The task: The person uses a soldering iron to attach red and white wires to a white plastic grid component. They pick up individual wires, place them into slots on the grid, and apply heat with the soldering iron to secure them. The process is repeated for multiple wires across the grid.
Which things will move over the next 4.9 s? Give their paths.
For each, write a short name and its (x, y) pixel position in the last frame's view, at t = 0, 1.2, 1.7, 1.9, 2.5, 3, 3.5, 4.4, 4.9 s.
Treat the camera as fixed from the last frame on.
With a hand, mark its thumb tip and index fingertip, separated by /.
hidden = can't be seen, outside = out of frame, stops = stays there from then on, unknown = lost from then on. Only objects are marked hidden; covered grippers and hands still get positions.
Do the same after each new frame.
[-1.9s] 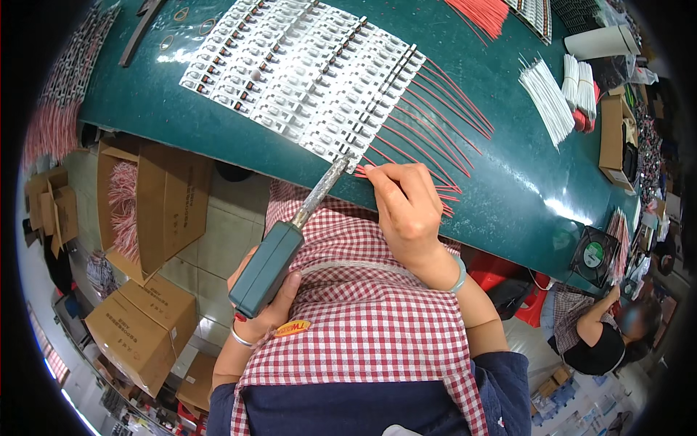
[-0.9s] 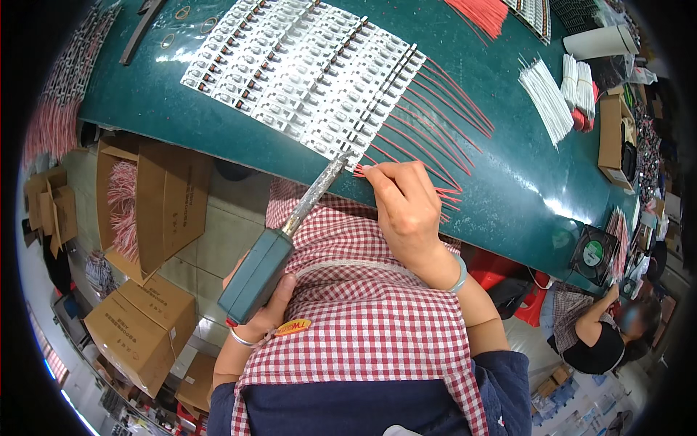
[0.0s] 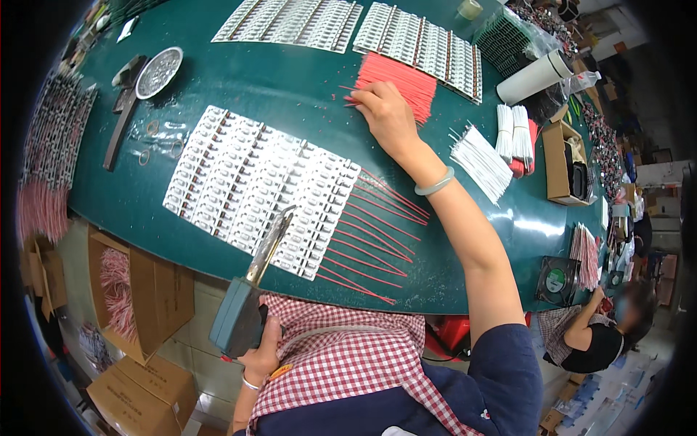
dark green soldering gun: (239, 314) (245, 305) (156, 266) (151, 254) (150, 232) (150, 255) (154, 267) (292, 257) (305, 255)
small bunch of white wires: hidden hidden hidden hidden (475, 169) (473, 166) (481, 153) (406, 202) (406, 203)
left hand: (271, 319)/(251, 298) (277, 311)/(258, 286) (181, 264)/(170, 246) (174, 254)/(165, 237) (170, 233)/(176, 220) (175, 251)/(175, 239) (189, 271)/(177, 247) (316, 274)/(305, 261) (320, 270)/(312, 259)
right hand: (360, 106)/(354, 98) (467, 161)/(468, 159) (405, 172)/(398, 157) (347, 195)/(337, 180) (457, 175)/(461, 157) (467, 168)/(465, 160) (445, 178)/(444, 175) (385, 207)/(378, 189) (382, 210)/(377, 190)

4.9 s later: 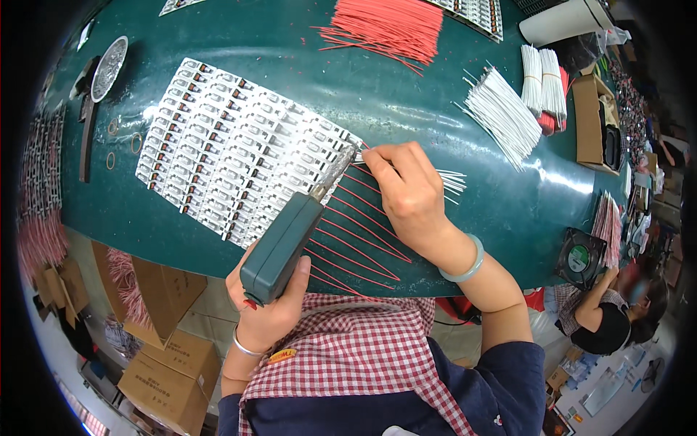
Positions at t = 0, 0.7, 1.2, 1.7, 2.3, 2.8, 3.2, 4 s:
dark green soldering gun: (284, 244) (277, 253) (274, 261) (284, 259) (262, 270) (264, 270) (276, 265) (263, 276)
small bunch of white wires: (409, 170) (409, 170) (404, 181) (404, 182) (404, 182) (398, 194) (397, 191) (397, 198)
left hand: (304, 260)/(293, 249) (300, 266)/(289, 250) (296, 273)/(285, 259) (300, 272)/(291, 262) (291, 278)/(278, 262) (290, 280)/(277, 264) (294, 280)/(286, 268) (288, 287)/(275, 272)
right hand: (380, 177)/(372, 153) (380, 174)/(373, 153) (375, 183)/(369, 161) (375, 182)/(367, 161) (375, 184)/(367, 161) (370, 196)/(363, 174) (368, 194)/(360, 173) (368, 200)/(362, 177)

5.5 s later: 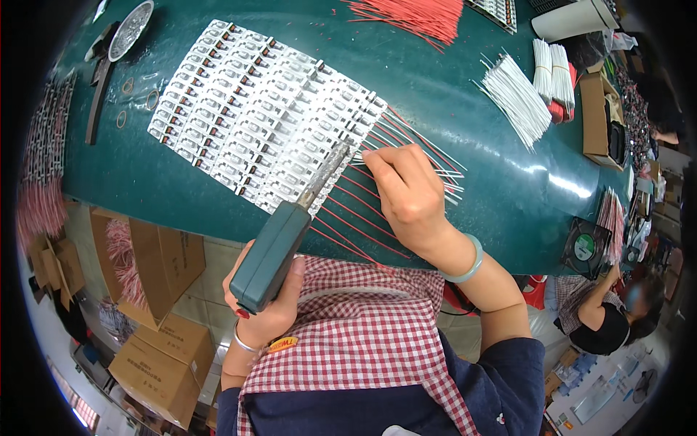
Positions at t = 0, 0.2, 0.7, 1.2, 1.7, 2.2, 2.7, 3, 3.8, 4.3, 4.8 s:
dark green soldering gun: (273, 253) (280, 251) (284, 251) (270, 261) (280, 260) (262, 270) (268, 271) (277, 268) (264, 279) (274, 276) (261, 285)
small bunch of white wires: (408, 174) (407, 174) (407, 174) (405, 182) (401, 184) (402, 184) (396, 191) (395, 191) (391, 200) stops
left hand: (297, 263)/(284, 247) (298, 264)/(289, 250) (299, 263)/(291, 251) (293, 270)/(281, 253) (296, 272)/(287, 258) (288, 277)/(273, 256) (289, 280)/(276, 263) (293, 281)/(285, 264) (286, 286)/(274, 270) (289, 286)/(282, 274) (284, 290)/(272, 276)
right hand: (379, 177)/(373, 154) (378, 178)/(371, 154) (379, 178)/(372, 154) (375, 183)/(370, 161) (371, 185)/(365, 162) (371, 185)/(364, 162) (368, 194)/(361, 172) (366, 195)/(358, 172) (363, 204)/(354, 182) stops

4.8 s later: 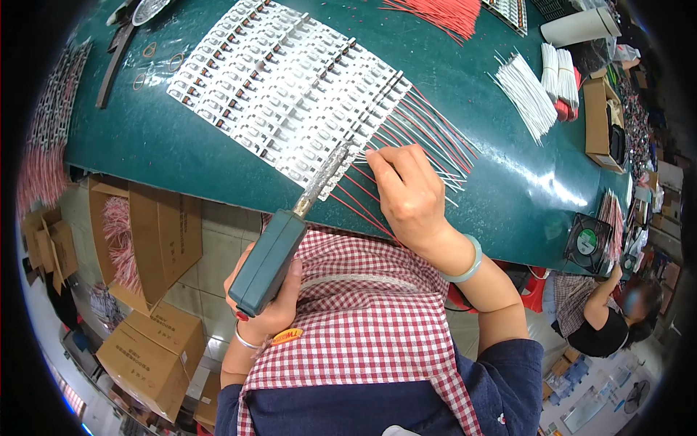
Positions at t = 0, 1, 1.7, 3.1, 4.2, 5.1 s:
dark green soldering gun: (270, 258) (278, 263) (273, 271) (272, 276) (275, 272) (263, 279)
small bunch of white wires: (411, 177) (403, 186) (399, 193) (389, 204) (387, 205) (382, 212)
left hand: (294, 265)/(284, 249) (295, 272)/(289, 260) (292, 278)/(281, 262) (288, 284)/(278, 269) (289, 283)/(282, 270) (283, 288)/(273, 274)
right hand: (381, 176)/(375, 154) (375, 183)/(369, 162) (370, 190)/(363, 170) (364, 198)/(356, 179) (364, 198)/(358, 178) (359, 202)/(352, 188)

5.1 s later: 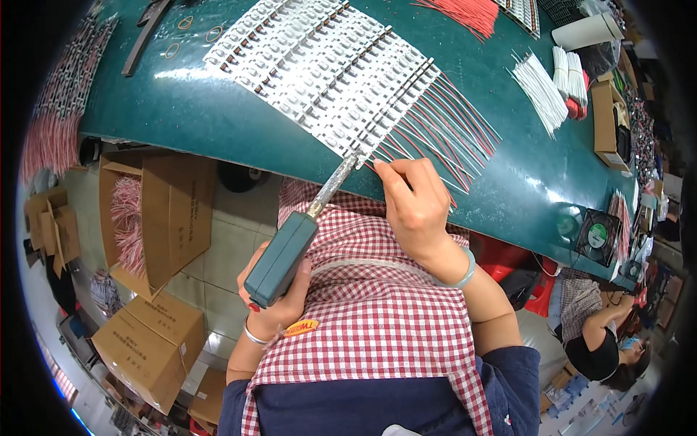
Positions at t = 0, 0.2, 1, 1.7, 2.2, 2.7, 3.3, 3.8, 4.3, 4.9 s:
dark green soldering gun: (283, 255) (287, 254) (268, 251) (261, 252) (117, 86) (111, 30) (159, 168) (215, 238) (242, 240) (242, 230)
left hand: (303, 266)/(295, 249) (305, 266)/(297, 251) (301, 263)/(290, 250) (294, 263)/(283, 244) (165, 76)/(144, 64) (142, 28)/(138, 29) (199, 172)/(189, 155) (250, 248)/(243, 225) (282, 256)/(268, 231) (280, 248)/(260, 217)
right hand: (388, 179)/(383, 163) (386, 181)/(382, 164) (386, 183)/(382, 163) (388, 178)/(381, 163) (351, 179)/(345, 153) (464, 123)/(467, 106) (502, 70)/(507, 69) (449, 123)/(453, 117) (515, 91)/(512, 80) (503, 74)/(505, 67)

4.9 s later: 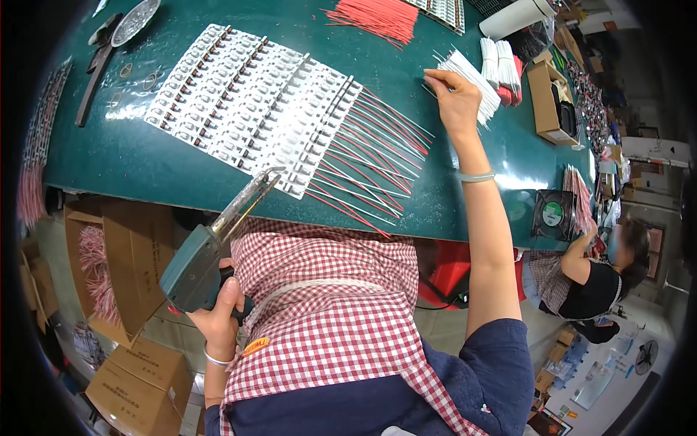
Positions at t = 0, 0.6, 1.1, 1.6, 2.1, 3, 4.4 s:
dark green soldering gun: (195, 269) (193, 271) (211, 293) (242, 291) (247, 288) (188, 252) (163, 169)
single white wire: (449, 106) (447, 104) (343, 212) (335, 216) (334, 218) stops
left hand: (231, 282)/(209, 255) (229, 281)/(209, 257) (245, 301)/(224, 278) (264, 300)/(253, 287) (264, 297)/(254, 286) (229, 258)/(206, 233) (211, 174)/(184, 145)
right hand: (429, 79)/(431, 72) (432, 88)/(436, 87) (322, 201)/(325, 196) (319, 206)/(325, 204) (319, 203)/(323, 202) (353, 133)/(358, 126) (377, 53)/(372, 53)

